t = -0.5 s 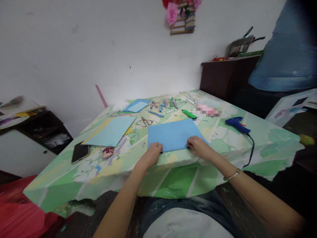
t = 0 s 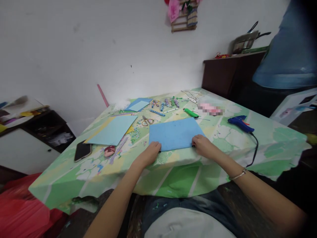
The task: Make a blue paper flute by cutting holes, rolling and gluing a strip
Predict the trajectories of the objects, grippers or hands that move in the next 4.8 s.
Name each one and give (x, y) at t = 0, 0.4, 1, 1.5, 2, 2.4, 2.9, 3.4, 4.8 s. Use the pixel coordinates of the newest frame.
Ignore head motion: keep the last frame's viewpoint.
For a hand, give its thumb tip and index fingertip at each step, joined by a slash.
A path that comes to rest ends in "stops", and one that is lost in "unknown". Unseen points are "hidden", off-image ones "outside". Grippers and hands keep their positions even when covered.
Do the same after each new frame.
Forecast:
left hand: (156, 150)/(160, 153) (156, 151)/(157, 153) (152, 149)/(154, 152) (151, 150)/(150, 153) (146, 145)/(147, 148) (162, 150)/(160, 151) (154, 151)/(155, 151) (153, 151)/(149, 151) (173, 147)/(172, 147)
right hand: (197, 145)/(194, 147) (196, 145)/(195, 148) (198, 144)/(197, 147) (198, 144)/(197, 145) (204, 145)/(202, 145) (174, 150)/(174, 149) (166, 148)/(164, 149) (161, 147)/(163, 144) (180, 146)/(178, 146)

